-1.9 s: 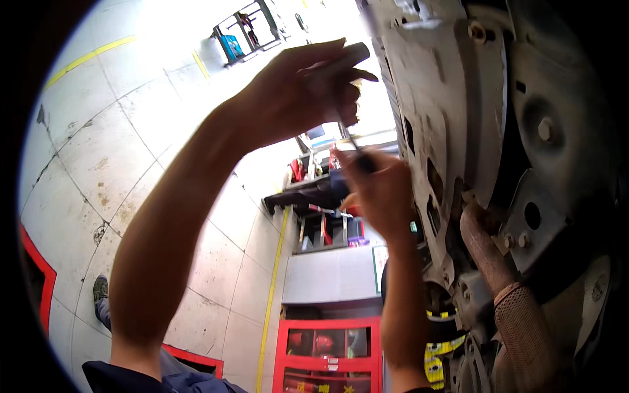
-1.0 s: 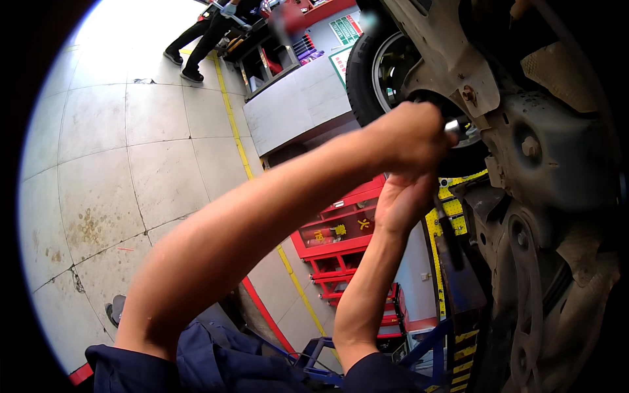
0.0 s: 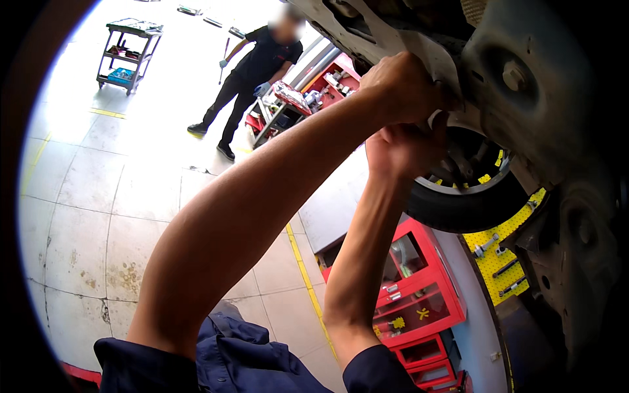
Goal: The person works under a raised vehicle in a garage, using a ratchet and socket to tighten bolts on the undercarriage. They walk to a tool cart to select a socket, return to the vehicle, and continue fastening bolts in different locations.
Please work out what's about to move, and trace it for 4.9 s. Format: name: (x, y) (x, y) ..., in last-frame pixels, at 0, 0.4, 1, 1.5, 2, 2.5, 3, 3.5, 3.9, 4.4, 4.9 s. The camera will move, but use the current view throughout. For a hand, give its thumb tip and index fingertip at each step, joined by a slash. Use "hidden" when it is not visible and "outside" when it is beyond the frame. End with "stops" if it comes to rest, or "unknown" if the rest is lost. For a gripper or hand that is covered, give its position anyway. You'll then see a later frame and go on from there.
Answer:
ratchet wrench with black grip and socket: (447, 152) (441, 145) (334, 187) (199, 244) (238, 278) (210, 283) (200, 274) (200, 274) (196, 277) (196, 279) (193, 285)
small metal washer: hidden hidden hidden hidden (198, 275) (198, 275) (198, 275) (217, 293) hidden hidden hidden
left hand: (453, 103)/(422, 102) (434, 110)/(430, 86) (316, 152)/(309, 141) (204, 282)/(212, 282) (196, 332)/(198, 336) (199, 318)/(199, 319) (208, 310)/(207, 310) (208, 310)/(207, 310) (208, 312)/(207, 311) (204, 311)/(203, 310) (196, 320)/(197, 324)
right hand: (445, 113)/(419, 94) (413, 81)/(420, 85) (315, 157)/(295, 159) (218, 275)/(211, 265) (243, 305)/(244, 302) (211, 306)/(214, 312) (201, 281)/(203, 277) (220, 291)/(220, 294) (213, 299)/(217, 302) (211, 305)/(214, 312) (190, 339)/(190, 340)

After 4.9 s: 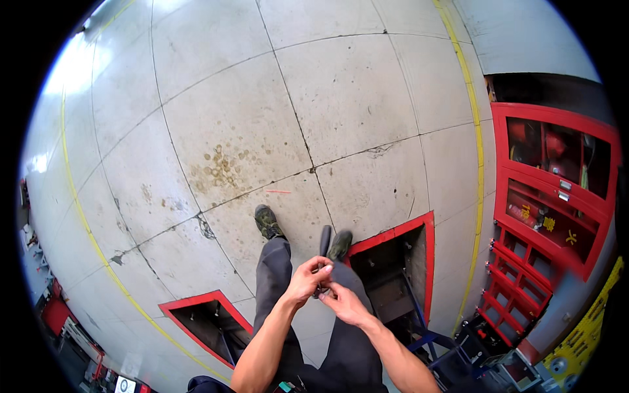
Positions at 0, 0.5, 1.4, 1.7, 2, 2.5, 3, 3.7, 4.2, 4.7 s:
ratchet wrench with black grip and socket: (322, 260) (338, 372) outside outside outside outside outside hidden hidden hidden
small metal washer: hidden (339, 348) outside outside outside outside outside hidden hidden hidden
left hand: (330, 265)/(331, 265) (335, 355)/(334, 350) outside outside outside outside outside unknown
right hand: (322, 296)/(321, 287) (341, 340)/(340, 335) outside outside outside outside outside unknown

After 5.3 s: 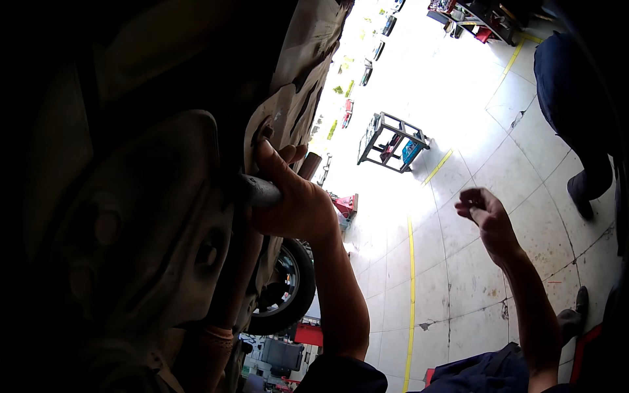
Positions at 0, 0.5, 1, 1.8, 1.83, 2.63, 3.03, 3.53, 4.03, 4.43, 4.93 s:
ratchet wrench with black grip and socket: (275, 190) (281, 169) (303, 159) (294, 140) (299, 141) (299, 152) (280, 156) (272, 174) (272, 174) (272, 177) (270, 185)
small hex bolt: hidden hidden hidden hidden hidden (526, 260) (341, 122) (276, 106) (282, 97) stops
left hand: (269, 143)/(273, 137) (278, 119)/(276, 119) (255, 99)/(257, 99) (258, 119)/(229, 119) (260, 119)/(228, 118) (276, 127)/(255, 125) (286, 116)/(266, 100) (279, 114)/(288, 109) (285, 128)/(276, 104) (289, 126)/(277, 103) (291, 137)/(277, 119)
right hand: (473, 203)/(465, 195) (518, 261)/(520, 255) (533, 286)/(541, 274) (546, 282)/(548, 275) (543, 278)/(545, 273) (527, 267)/(532, 258) (360, 125)/(356, 114) (295, 97)/(299, 93) (314, 110)/(306, 95) (308, 114)/(305, 84) (298, 126)/(299, 87)

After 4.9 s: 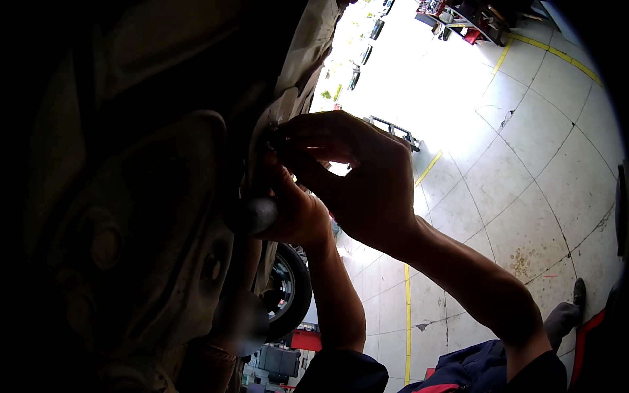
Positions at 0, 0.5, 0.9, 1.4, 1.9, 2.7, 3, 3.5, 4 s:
ratchet wrench with black grip and socket: (263, 211) (259, 224) (259, 222) (261, 216) (263, 219) (259, 222) (258, 218) stops
left hand: (280, 165)/(267, 149) (282, 169)/(268, 155) (297, 161)/(268, 158) (296, 166)/(273, 161) (298, 170)/(263, 164) (295, 166)/(267, 156) (293, 166)/(268, 154) (283, 169)/(266, 150) (277, 171)/(277, 151)
right hand: (287, 163)/(286, 126) (283, 170)/(282, 130) (274, 169)/(287, 135) (270, 156)/(295, 139) (271, 163)/(292, 136) (279, 164)/(290, 131) (280, 160)/(297, 131) (283, 169)/(279, 156) (283, 158)/(292, 136)

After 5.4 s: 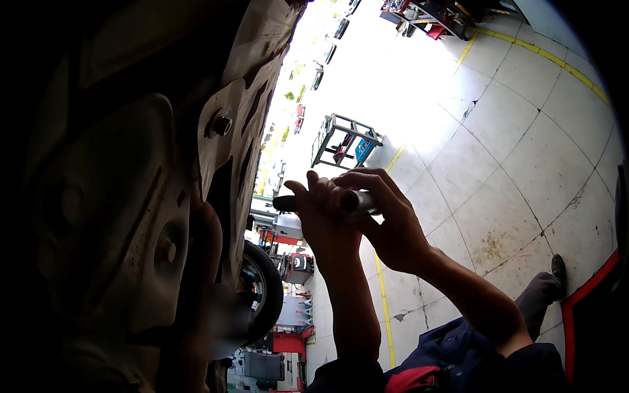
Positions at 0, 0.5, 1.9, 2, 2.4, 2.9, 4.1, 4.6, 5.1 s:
ratchet wrench with black grip and socket: (324, 202) (327, 174) (330, 106) (328, 107) (313, 104) (367, 115) (504, 179) (509, 181) (539, 231)
small hex bolt: (221, 126) hidden hidden hidden hidden hidden (213, 146) hidden hidden
left hand: (283, 187)/(315, 170) (327, 166)/(340, 167) (223, 160)/(236, 120) (225, 162)/(235, 123) (235, 144)/(233, 117) (224, 156)/(229, 127) (208, 175)/(208, 140) (189, 195)/(205, 142) (460, 215)/(474, 224)
right hand: (347, 213)/(346, 178) (367, 215)/(383, 175) (257, 138)/(257, 170) (260, 135)/(256, 174) (278, 107)/(255, 150) (299, 123)/(298, 161) (452, 156)/(433, 184) (460, 157)/(440, 183) (510, 223)/(505, 243)

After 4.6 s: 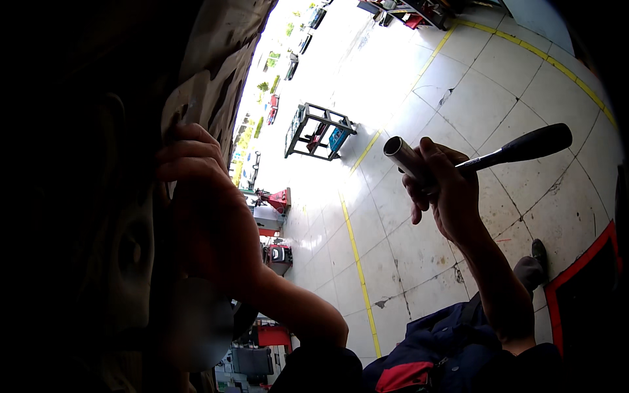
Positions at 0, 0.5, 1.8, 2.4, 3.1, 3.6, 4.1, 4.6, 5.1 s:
ratchet wrench with black grip and socket: (482, 162) (517, 215) (426, 206) (440, 171) (492, 169) (386, 29) outside (170, 10) (172, 40)
small metal washer: hidden hidden hidden hidden hidden (352, 179) (135, 168) (156, 122) hidden
left hand: (160, 181)/(175, 129) (435, 199)/(450, 208) (420, 203)/(424, 195) (430, 172)/(433, 172) (477, 174)/(478, 181) (300, 48)/(352, 79) (136, 68)/(107, 90) (145, 104)/(131, 112) (153, 111)/(128, 140)
right hand: (429, 138)/(409, 164) (487, 206)/(482, 226) (431, 188)/(430, 186) (441, 168)/(437, 171) (453, 176)/(457, 177) (364, 186)/(354, 190) (155, 207)/(142, 188) (165, 139)/(163, 151) (393, 382)/(396, 390)

